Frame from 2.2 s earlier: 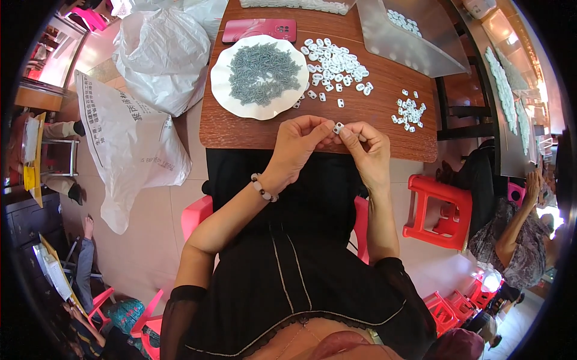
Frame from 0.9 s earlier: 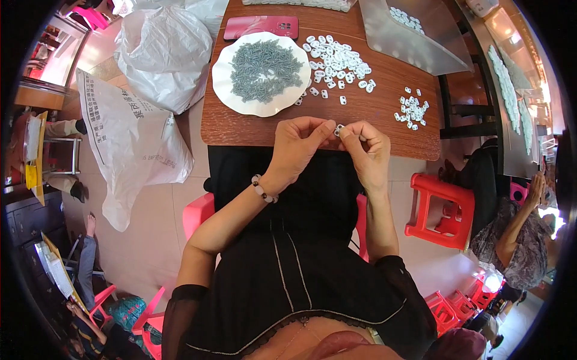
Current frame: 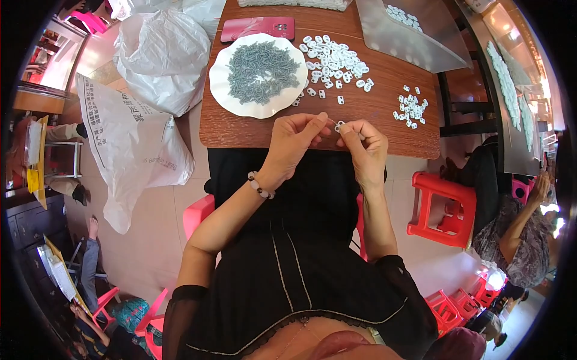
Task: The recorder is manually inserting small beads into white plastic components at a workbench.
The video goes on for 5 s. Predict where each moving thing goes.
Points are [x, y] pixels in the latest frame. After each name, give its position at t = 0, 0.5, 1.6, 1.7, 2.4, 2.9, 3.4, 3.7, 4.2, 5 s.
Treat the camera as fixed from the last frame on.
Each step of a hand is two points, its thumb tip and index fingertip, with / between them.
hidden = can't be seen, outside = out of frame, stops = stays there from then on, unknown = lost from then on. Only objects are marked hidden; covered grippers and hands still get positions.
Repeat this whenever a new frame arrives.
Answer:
small white two-hole plastic insert: [340, 126] [337, 128] [366, 133] [369, 133] [371, 128] [361, 126] [357, 126] [357, 128] [356, 129] [352, 131]
white oval plastic shell: [360, 84] [360, 84] [360, 84] [360, 84] [352, 82] [344, 109] [345, 116] [346, 118] [345, 119] [349, 125]
left hand: [325, 116]/[330, 123] [329, 122]/[331, 126] [349, 89]/[348, 83] [357, 87]/[353, 81] [353, 86]/[351, 81] [339, 111]/[343, 104] [337, 117]/[344, 112] [341, 119]/[345, 114] [341, 120]/[344, 116] [343, 127]/[347, 122]
right hand: [344, 127]/[341, 133] [341, 129]/[338, 134] [370, 134]/[366, 139] [373, 134]/[369, 139] [376, 130]/[371, 134] [367, 128]/[362, 134] [362, 127]/[360, 134] [361, 129]/[359, 137] [360, 130]/[359, 138] [354, 133]/[353, 140]

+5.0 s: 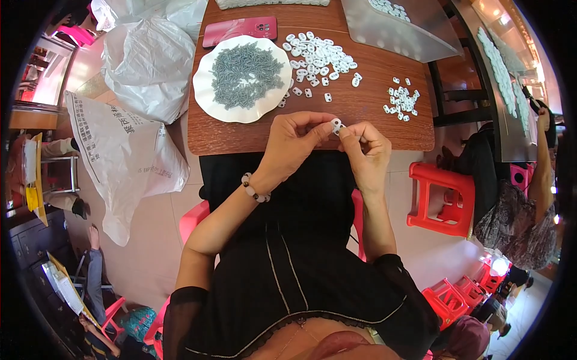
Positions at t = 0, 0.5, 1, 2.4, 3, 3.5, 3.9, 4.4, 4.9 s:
small white two-hole plastic insert: [340, 130] [336, 135] [342, 142] [346, 151] [344, 151] hidden hidden hidden hidden
white oval plastic shell: [336, 124] [335, 128] [340, 137] [345, 147] [343, 147] [342, 133] [340, 132] [337, 131] [360, 102]
left hand: [331, 126]/[334, 121] [328, 128]/[333, 125] [334, 136]/[337, 135] [341, 147]/[340, 155] [337, 146]/[342, 153] [335, 130]/[340, 140] [331, 126]/[338, 140] [330, 128]/[337, 136] [308, 119]/[316, 132]
right hand: [343, 131]/[342, 138] [343, 137]/[339, 135] [338, 147]/[338, 122] [343, 159]/[331, 135] [342, 156]/[329, 138] [347, 138]/[331, 120] [347, 139]/[331, 115] [340, 136]/[328, 117] [361, 104]/[352, 89]

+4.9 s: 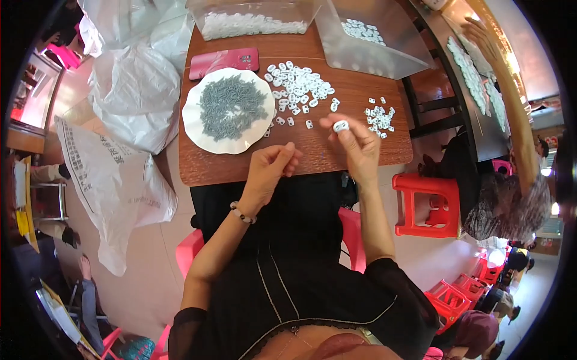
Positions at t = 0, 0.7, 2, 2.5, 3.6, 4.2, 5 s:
small white two-hole plastic insert: hidden hidden [354, 128] [342, 142] [306, 140] [316, 149] [317, 150]
left hand: [293, 145]/[301, 157] [289, 146]/[296, 157] [295, 149]/[301, 157] [257, 119]/[252, 105] [267, 120]/[271, 122] [307, 141]/[310, 144] [309, 144]/[310, 147]
right hand: [342, 128]/[333, 115] [390, 49]/[394, 49] [354, 132]/[357, 130] [343, 144]/[344, 141] [309, 139]/[307, 139] [323, 145]/[317, 148] [322, 146]/[320, 153]

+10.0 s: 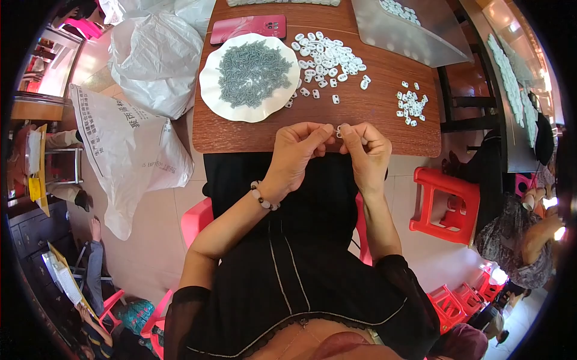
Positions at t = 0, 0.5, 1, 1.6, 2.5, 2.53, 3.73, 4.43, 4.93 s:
small white two-hole plastic insert: [339, 132] [369, 138] [377, 141] [361, 138] [355, 141] [355, 142] [352, 157] [352, 163] [354, 170]
white oval plastic shell: [364, 85] [364, 85] [363, 88] [348, 130] [345, 136] [345, 136] [348, 152] [348, 157] [351, 167]
left hand: [328, 127]/[332, 133] [360, 91]/[355, 80] [364, 96]/[361, 85] [339, 131]/[350, 122] [337, 139]/[344, 127] [337, 139]/[344, 127] [343, 151]/[347, 151] [345, 158]/[346, 162] [346, 167]/[347, 172]
right hand: [346, 128]/[344, 139] [376, 134]/[371, 144] [384, 139]/[378, 146] [368, 135]/[364, 144] [362, 138]/[361, 148] [362, 138]/[361, 148] [348, 161]/[344, 139] [345, 170]/[344, 143] [342, 179]/[344, 153]

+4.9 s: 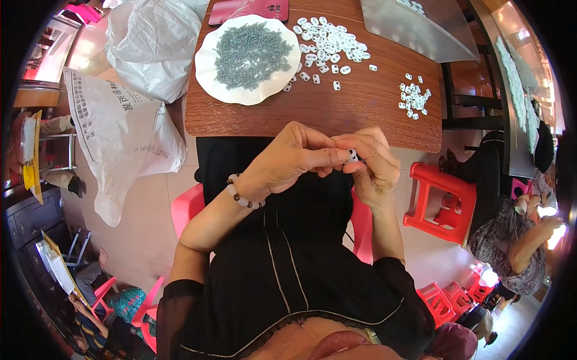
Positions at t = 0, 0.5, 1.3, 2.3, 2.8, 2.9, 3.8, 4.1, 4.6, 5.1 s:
white oval plastic shell: [352, 155] [349, 158] [360, 129] [359, 129] [358, 131] [357, 129] [368, 130] [369, 132] [309, 90] [286, 94]
left hand: [346, 155]/[346, 161] [343, 159]/[345, 162] [351, 127]/[355, 135] [353, 125]/[355, 134] [353, 127]/[353, 137] [352, 126]/[352, 137] [361, 127]/[360, 142] [361, 128]/[360, 143] [295, 92]/[306, 96] [274, 97]/[285, 99]
right hand: [341, 167]/[344, 140] [335, 168]/[338, 146] [362, 141]/[351, 113] [358, 133]/[350, 115] [354, 133]/[351, 118] [354, 133]/[351, 117] [365, 136]/[364, 115] [365, 140]/[364, 119] [411, 244]/[390, 237] outside

